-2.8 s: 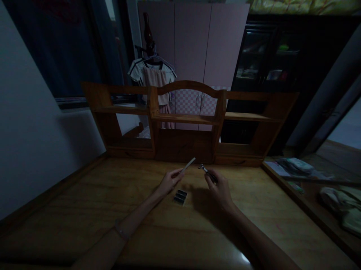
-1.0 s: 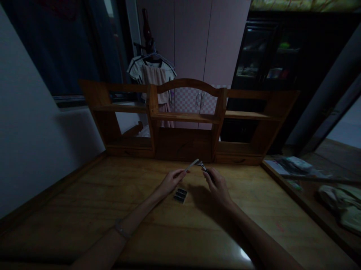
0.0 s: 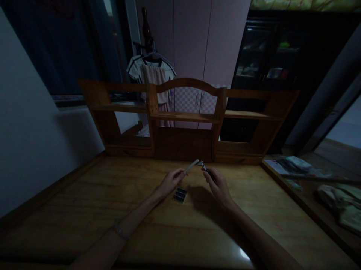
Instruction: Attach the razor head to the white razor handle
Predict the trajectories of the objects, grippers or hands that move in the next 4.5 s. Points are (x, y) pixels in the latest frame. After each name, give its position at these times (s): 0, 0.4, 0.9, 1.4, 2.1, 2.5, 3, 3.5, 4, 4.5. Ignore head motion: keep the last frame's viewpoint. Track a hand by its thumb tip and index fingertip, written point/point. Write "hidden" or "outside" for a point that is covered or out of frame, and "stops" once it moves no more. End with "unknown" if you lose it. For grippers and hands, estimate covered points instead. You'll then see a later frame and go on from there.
white and black razor handle: (207, 172) (206, 172) (206, 175) (206, 176) (206, 176) (206, 177) (206, 177) (204, 181) (205, 180) hidden

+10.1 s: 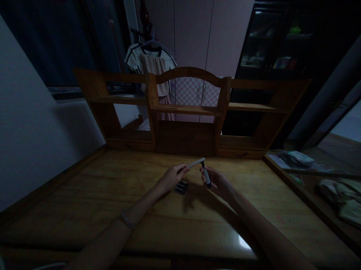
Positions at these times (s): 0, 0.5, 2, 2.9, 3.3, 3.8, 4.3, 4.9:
pale toothbrush with dark bristles: (190, 167) (190, 166) (189, 165) (185, 167) (183, 163) (182, 166) (175, 171) (168, 177)
left hand: (190, 168)/(191, 171) (190, 168)/(191, 171) (189, 168)/(191, 170) (186, 168)/(190, 169) (183, 165)/(185, 167) (183, 166)/(184, 165) (177, 171)/(176, 171) (180, 196)/(185, 189)

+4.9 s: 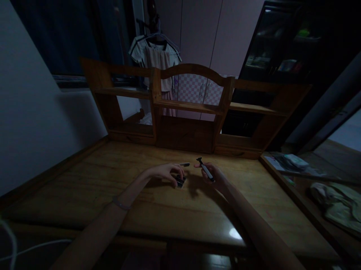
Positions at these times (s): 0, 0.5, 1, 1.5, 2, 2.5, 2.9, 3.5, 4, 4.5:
black razor head cartridge: (178, 184) (178, 184) (181, 180) (189, 161) (191, 160) (193, 165) (195, 170) stops
left hand: (178, 187)/(183, 181) (182, 185)/(184, 182) (183, 183)/(183, 180) (190, 161)/(189, 161) (192, 161)/(192, 160) (193, 166)/(196, 163) (194, 172)/(197, 170) (194, 171)/(196, 169) (195, 173)/(198, 172) (194, 170)/(198, 167)
right hand: (205, 164)/(197, 166) (204, 165)/(196, 167) (203, 166)/(195, 168) (205, 162)/(202, 167) (206, 161)/(202, 168) (202, 167)/(201, 173) (203, 170)/(203, 177) stops

